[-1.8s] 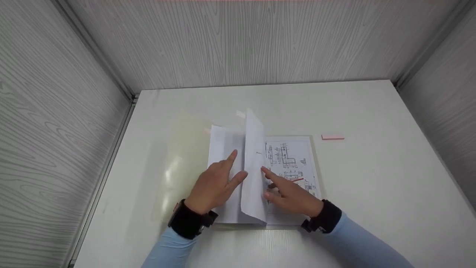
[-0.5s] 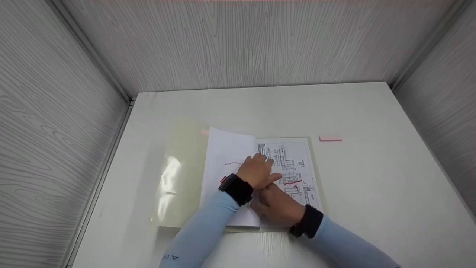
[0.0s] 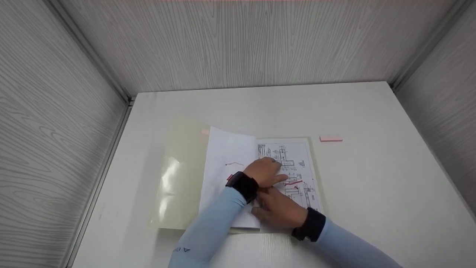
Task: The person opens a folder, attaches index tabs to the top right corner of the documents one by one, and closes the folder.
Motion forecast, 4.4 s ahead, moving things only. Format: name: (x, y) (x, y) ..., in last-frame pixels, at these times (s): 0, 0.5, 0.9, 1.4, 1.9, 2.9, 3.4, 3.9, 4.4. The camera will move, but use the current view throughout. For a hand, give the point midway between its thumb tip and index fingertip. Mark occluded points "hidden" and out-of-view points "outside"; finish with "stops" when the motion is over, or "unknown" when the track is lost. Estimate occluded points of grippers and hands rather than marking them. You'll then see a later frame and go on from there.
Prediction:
pink index tab pad: (331, 138) (331, 138) (330, 138) (329, 143) (319, 153) (274, 178) (273, 176) stops
left hand: (280, 170) (277, 169) (269, 168) (272, 178) (270, 180) (268, 173) stops
right hand: (247, 195) (287, 173) (327, 135) (328, 141) (315, 153) (272, 175) (275, 172) stops

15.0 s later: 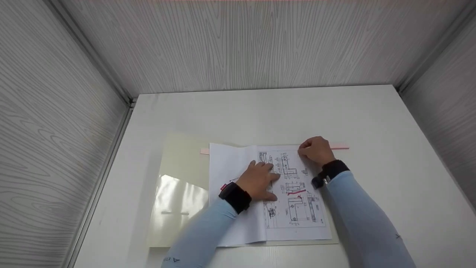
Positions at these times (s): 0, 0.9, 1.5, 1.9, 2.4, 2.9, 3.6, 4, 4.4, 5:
right hand: (297, 147) (297, 147) (297, 148) (305, 148) (307, 150) (306, 151) (306, 149) (302, 147) (303, 148) (307, 148)

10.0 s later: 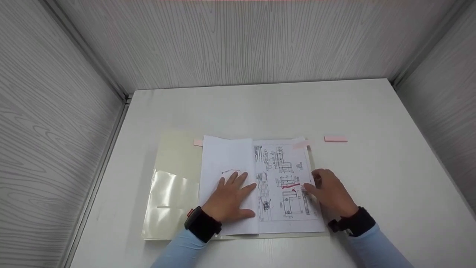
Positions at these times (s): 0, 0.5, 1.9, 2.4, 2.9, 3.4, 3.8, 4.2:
single pink index tab: (301, 144) (302, 143) (287, 130) (235, 119) (201, 139) stops
technical drawing sheet with thick red check mark: (286, 184) (287, 184) (277, 183) (249, 176) (230, 183) stops
right hand: (304, 177) (307, 181) (293, 163) (258, 184) (247, 197) (244, 197) (243, 197) (255, 194)

